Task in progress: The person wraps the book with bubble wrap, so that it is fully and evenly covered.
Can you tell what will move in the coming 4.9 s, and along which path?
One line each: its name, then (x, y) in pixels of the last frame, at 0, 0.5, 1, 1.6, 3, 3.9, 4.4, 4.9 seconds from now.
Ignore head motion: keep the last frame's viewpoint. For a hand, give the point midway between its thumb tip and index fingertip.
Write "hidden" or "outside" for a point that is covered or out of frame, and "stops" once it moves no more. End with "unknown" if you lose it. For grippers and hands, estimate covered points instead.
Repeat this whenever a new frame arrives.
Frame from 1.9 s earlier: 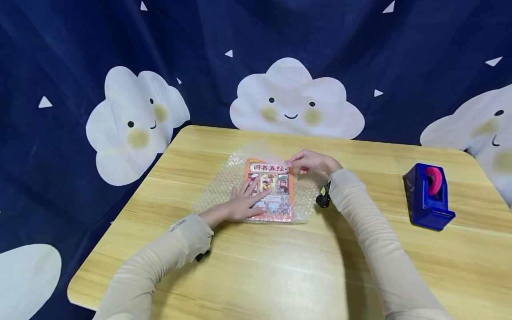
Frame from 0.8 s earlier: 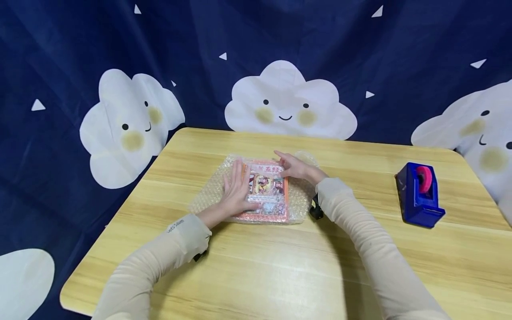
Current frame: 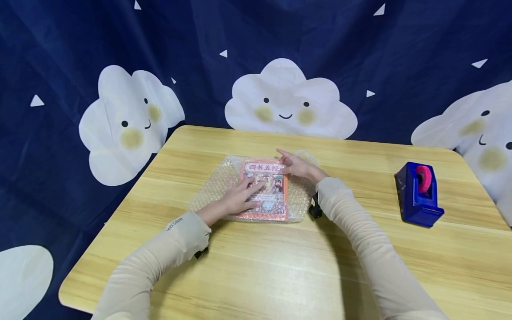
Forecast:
right hand: (276, 160) (279, 157) (280, 156) (285, 154) (323, 155) (288, 168) (271, 174) (267, 180)

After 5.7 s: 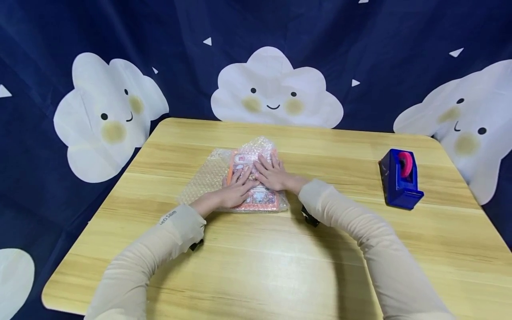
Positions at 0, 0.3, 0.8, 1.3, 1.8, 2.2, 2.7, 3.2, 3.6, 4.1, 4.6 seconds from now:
left hand: (255, 186) (255, 185) (256, 186) (253, 181) (252, 180) (251, 180) (251, 180) (249, 178) (245, 174) (198, 175) (194, 180)

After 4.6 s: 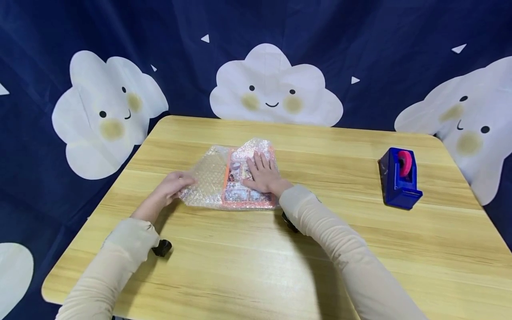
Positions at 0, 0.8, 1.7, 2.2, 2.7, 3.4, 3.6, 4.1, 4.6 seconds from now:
clear bubble wrap sheet: (233, 177) (250, 175) (252, 176) stops
left hand: (191, 178) (233, 169) (245, 173) (246, 167) (256, 172) (261, 175) stops
right hand: (242, 168) (242, 168) (244, 169) (255, 167) (254, 164) (256, 164) (257, 164) (256, 168) (261, 166)

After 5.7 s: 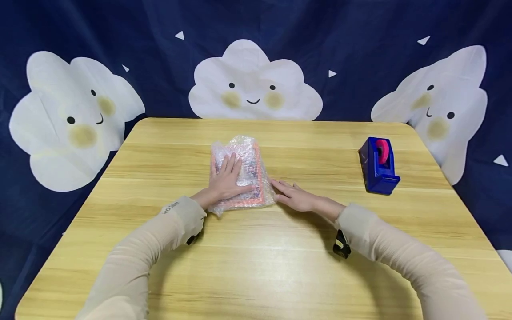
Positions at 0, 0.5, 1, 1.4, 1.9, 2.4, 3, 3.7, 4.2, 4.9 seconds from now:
right hand: (271, 186) (289, 186) (312, 184) (345, 176) (403, 158) (400, 159) (411, 159) (427, 165) (413, 168) (414, 172)

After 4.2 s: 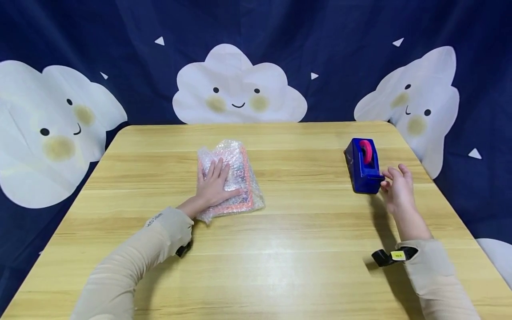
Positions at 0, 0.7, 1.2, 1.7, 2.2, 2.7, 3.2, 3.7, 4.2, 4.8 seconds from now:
right hand: (395, 165) (396, 168) (388, 169) (387, 168) (392, 175) (385, 186) (392, 184) (387, 178) (381, 174) (378, 176)

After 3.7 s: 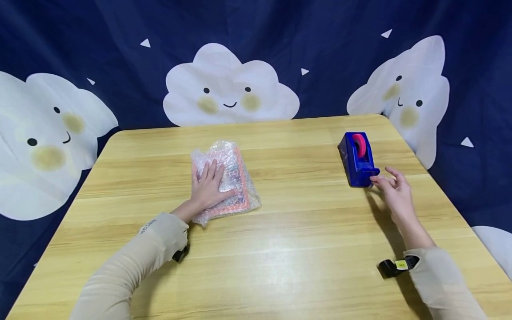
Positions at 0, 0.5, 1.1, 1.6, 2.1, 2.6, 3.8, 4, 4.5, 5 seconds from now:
strip of clear tape: (374, 180) (374, 175) (374, 174) (376, 176) (377, 175) (376, 176) (338, 176) (316, 173) (268, 174) (246, 181)
right hand: (381, 172) (375, 168) (372, 170) (371, 170) (371, 170) (372, 173) (339, 164) (319, 161) (273, 160) (248, 173)

